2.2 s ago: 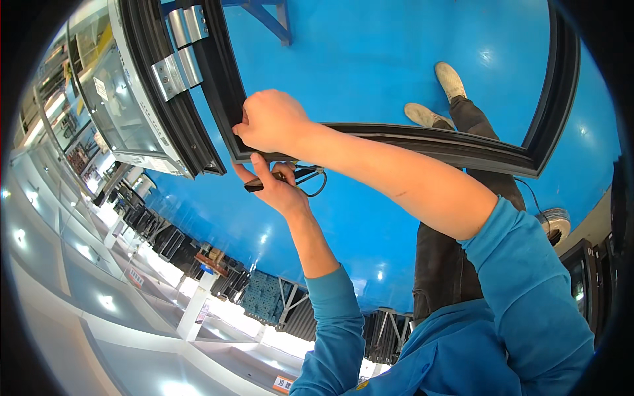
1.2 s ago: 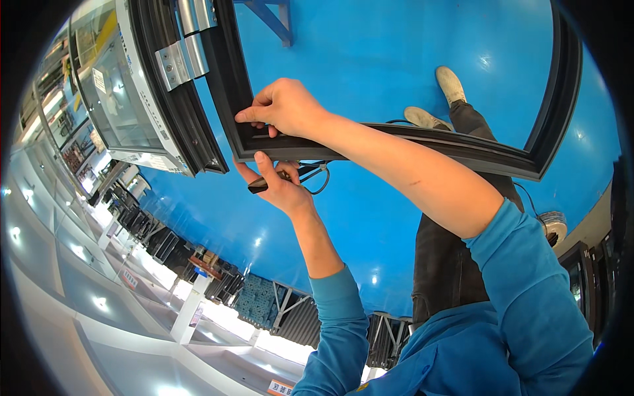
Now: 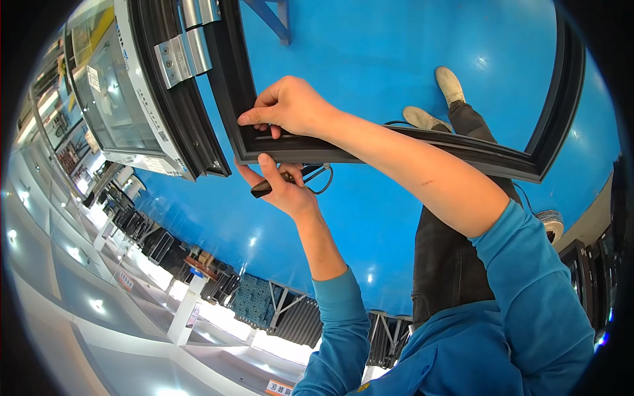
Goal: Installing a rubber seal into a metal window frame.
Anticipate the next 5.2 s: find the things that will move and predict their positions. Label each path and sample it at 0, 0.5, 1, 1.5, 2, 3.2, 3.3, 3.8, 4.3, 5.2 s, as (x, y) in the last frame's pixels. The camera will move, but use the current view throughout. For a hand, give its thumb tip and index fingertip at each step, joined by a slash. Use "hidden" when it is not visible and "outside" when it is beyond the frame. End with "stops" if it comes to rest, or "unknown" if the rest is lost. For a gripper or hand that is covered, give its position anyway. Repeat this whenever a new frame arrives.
black rubber seal segment: (229, 74) (229, 72) (229, 71) (231, 72) (229, 78) (233, 77) (230, 79) (230, 81) (222, 80) (221, 85)
long black rubber strip: (314, 174) (313, 174) (316, 171) (315, 172) (305, 164) (312, 168) (311, 169) (319, 172) (295, 170) (297, 172)
metal scissors: (308, 177) (308, 176) (308, 176) (292, 179) (301, 175) (303, 189) (301, 195) (290, 207) (286, 202) (281, 194)
left hand: (259, 157)/(244, 145) (260, 155)/(244, 145) (261, 154)/(243, 143) (254, 151)/(234, 153) (254, 140)/(239, 138) (254, 140)/(244, 145) (251, 144)/(240, 150) (249, 142)/(242, 154) (243, 142)/(238, 154) (236, 175)/(232, 170)
right hand: (243, 123)/(260, 130) (247, 119)/(264, 122) (253, 118)/(267, 118) (252, 99)/(253, 96) (252, 103)/(255, 101) (248, 107)/(244, 104) (242, 110)/(238, 111) (253, 101)/(251, 100) (242, 103)/(241, 104) (239, 98)/(228, 91)

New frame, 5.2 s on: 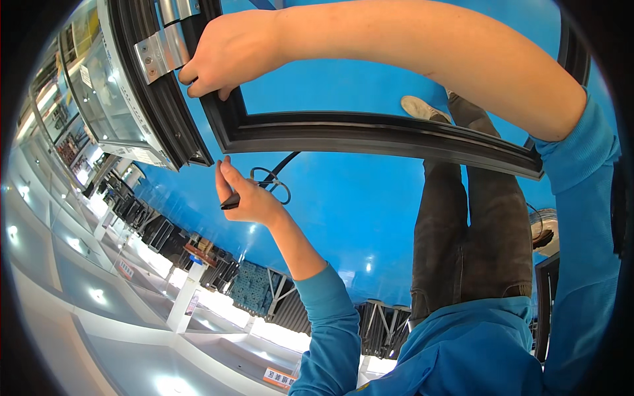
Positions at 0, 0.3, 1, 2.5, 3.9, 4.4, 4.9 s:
black rubber seal segment: (206, 74) (206, 75) (211, 69) (219, 75) (230, 67) (229, 72) (215, 71)
long black rubber strip: (286, 161) (276, 158) (273, 153) (275, 155) (272, 151) (270, 148) (266, 149)
metal scissors: (269, 184) (266, 176) (268, 182) (269, 184) (276, 174) (275, 175) (272, 170)
left hand: (223, 165)/(220, 160) (225, 149)/(217, 146) (230, 132)/(226, 139) (237, 127)/(223, 131) (238, 121)/(225, 129) (234, 121)/(226, 129) (232, 121)/(225, 130)
right hand: (225, 87)/(213, 80) (223, 87)/(215, 83) (221, 85)/(235, 77) (230, 100)/(234, 101) (235, 107)/(247, 104) (230, 103)/(242, 98) (227, 96)/(248, 91)

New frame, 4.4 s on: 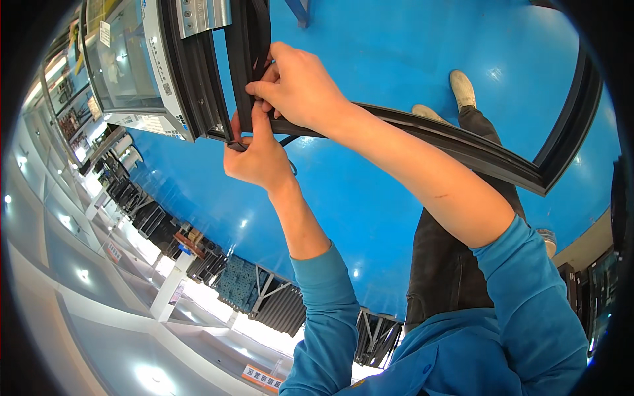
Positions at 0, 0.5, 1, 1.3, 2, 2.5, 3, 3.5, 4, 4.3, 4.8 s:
black rubber seal segment: (258, 54) (245, 50) (237, 47) (244, 49) (249, 52) (248, 54) (254, 43) (251, 47) (253, 52) (245, 57) (247, 45)
long black rubber strip: (289, 140) (285, 140) (283, 145) (289, 140) (252, 151) (253, 153) (252, 151) (254, 157) (255, 157) (252, 160) (248, 157)
metal scissors: (291, 167) (289, 162) (287, 157) hidden hidden hidden (304, 162) (303, 161) (307, 158) (301, 160) (298, 157)
left hand: (256, 106)/(245, 114) (253, 105)/(243, 115) (248, 117)/(241, 118) (251, 106)/(241, 115) (262, 106)/(254, 117) (262, 109)/(251, 118) (260, 112)/(250, 119) (262, 111)/(249, 118) (263, 110)/(249, 116) (259, 112)/(246, 118) (258, 114)/(245, 122)
right hand: (255, 86)/(267, 83) (254, 78)/(276, 77) (255, 78)/(267, 81) (258, 53)/(264, 45) (256, 53)/(253, 45) (262, 60)/(253, 56) (279, 21)/(291, 12) (254, 28)/(260, 12) (250, 27)/(254, 9) (262, 45)/(260, 27) (287, 65)/(274, 29)

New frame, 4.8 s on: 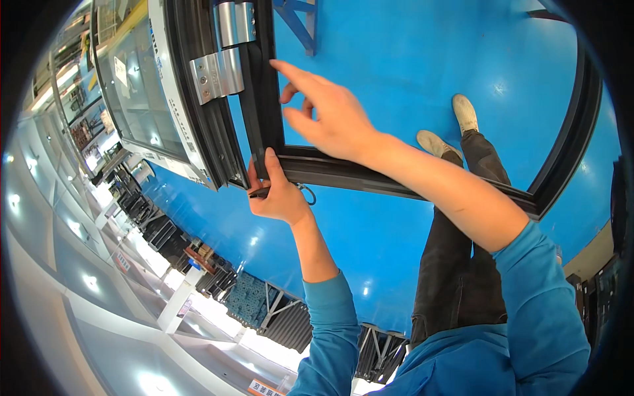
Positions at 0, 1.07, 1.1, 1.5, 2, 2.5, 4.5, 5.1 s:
dark metal window frame: (381, 180) (381, 180) (381, 180) (381, 180) (381, 180) (381, 180) outside hidden
black rubber seal segment: (256, 94) (244, 83) (244, 85) (247, 84) (252, 85) (247, 83) hidden hidden
long black rubber strip: (260, 192) (253, 189) (252, 189) (252, 189) (253, 189) (251, 188) (385, 201) (359, 225)
left hand: (268, 154)/(256, 159) (262, 156)/(256, 158) (262, 155)/(256, 158) (261, 154)/(251, 155) (254, 164)/(255, 164) (260, 152)/(255, 156) (373, 241)/(371, 247) (356, 211)/(355, 215)
right hand: (293, 113)/(280, 78) (236, 143)/(248, 77) (236, 142)/(248, 77) (246, 132)/(255, 65) (252, 160)/(257, 94) (243, 126)/(251, 59) (558, 141)/(549, 146) unknown

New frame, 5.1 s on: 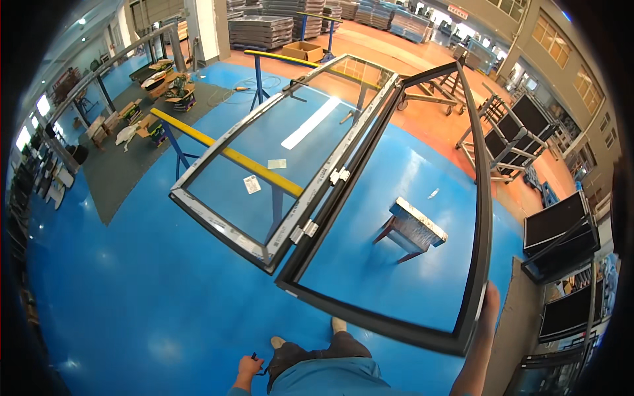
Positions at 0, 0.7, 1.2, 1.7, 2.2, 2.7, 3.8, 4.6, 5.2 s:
dark metal window frame: (401, 208) (336, 159) (252, 132) (299, 154) (312, 183) (324, 173) stops
long black rubber strip: (261, 372) (214, 368) (164, 335) (136, 280) (120, 233) (128, 202) (153, 144) (248, 124) (250, 113)
metal scissors: hidden hidden hidden hidden (116, 225) hidden (151, 139) hidden hidden
black lever window handle: (294, 88) (294, 88) (294, 88) (294, 88) (294, 88) (294, 88) (294, 88) (309, 96) (298, 81)
left hand: (262, 360)/(258, 364) (205, 345)/(205, 350) (163, 320)/(165, 325) (131, 263)/(131, 268) (129, 210)/(128, 213) (130, 206)/(129, 211) (176, 139)/(170, 144) (249, 125)/(247, 124) (248, 117)/(250, 117)
right hand: (488, 283)/(476, 285) (327, 66)/(321, 79) (177, 121)/(182, 126) (199, 173)/(203, 176) (247, 133)/(253, 133) (260, 129)/(265, 126) (293, 106)/(295, 113) (316, 99)/(323, 106) (297, 88)/(303, 93)

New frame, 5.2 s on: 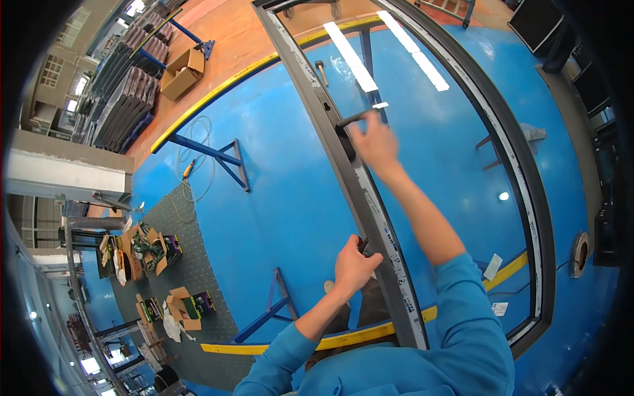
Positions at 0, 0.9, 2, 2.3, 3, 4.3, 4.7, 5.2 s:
long black rubber strip: (363, 246) (370, 249) (291, 356) (314, 390) outside (524, 329) (533, 334) (518, 377)
metal scissors: hidden hidden (293, 367) outside outside hidden (542, 354) (526, 369)
left hand: (376, 256)/(367, 249) (382, 253)/(372, 256) (291, 340)/(294, 352) (327, 377)/(321, 383) outside (397, 371)/(393, 365) (415, 383)/(411, 381) (520, 378)/(521, 374)
right hand: (352, 126)/(366, 123) (337, 162)/(341, 154) (304, 354)/(301, 341) (317, 387)/(323, 379) outside outside (540, 351)/(540, 350) (519, 377)/(522, 371)

